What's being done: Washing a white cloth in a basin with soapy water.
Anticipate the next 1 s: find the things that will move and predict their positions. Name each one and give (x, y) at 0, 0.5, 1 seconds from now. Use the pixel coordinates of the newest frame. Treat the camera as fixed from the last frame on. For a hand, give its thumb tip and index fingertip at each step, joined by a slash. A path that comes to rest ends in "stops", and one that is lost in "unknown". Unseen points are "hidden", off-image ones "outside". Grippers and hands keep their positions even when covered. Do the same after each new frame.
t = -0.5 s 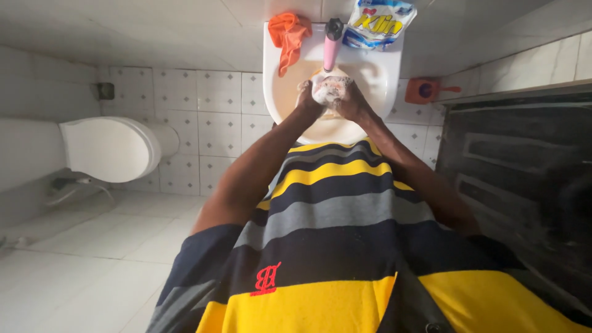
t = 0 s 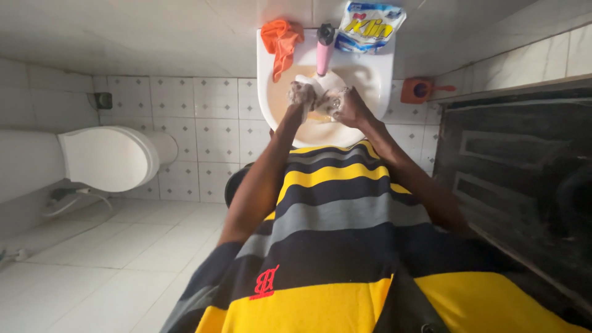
left hand: (312, 94)/(315, 87) (319, 87)/(327, 89) (331, 82)/(335, 85)
right hand: (329, 110)/(321, 104) (333, 85)/(336, 80) (318, 93)/(317, 85)

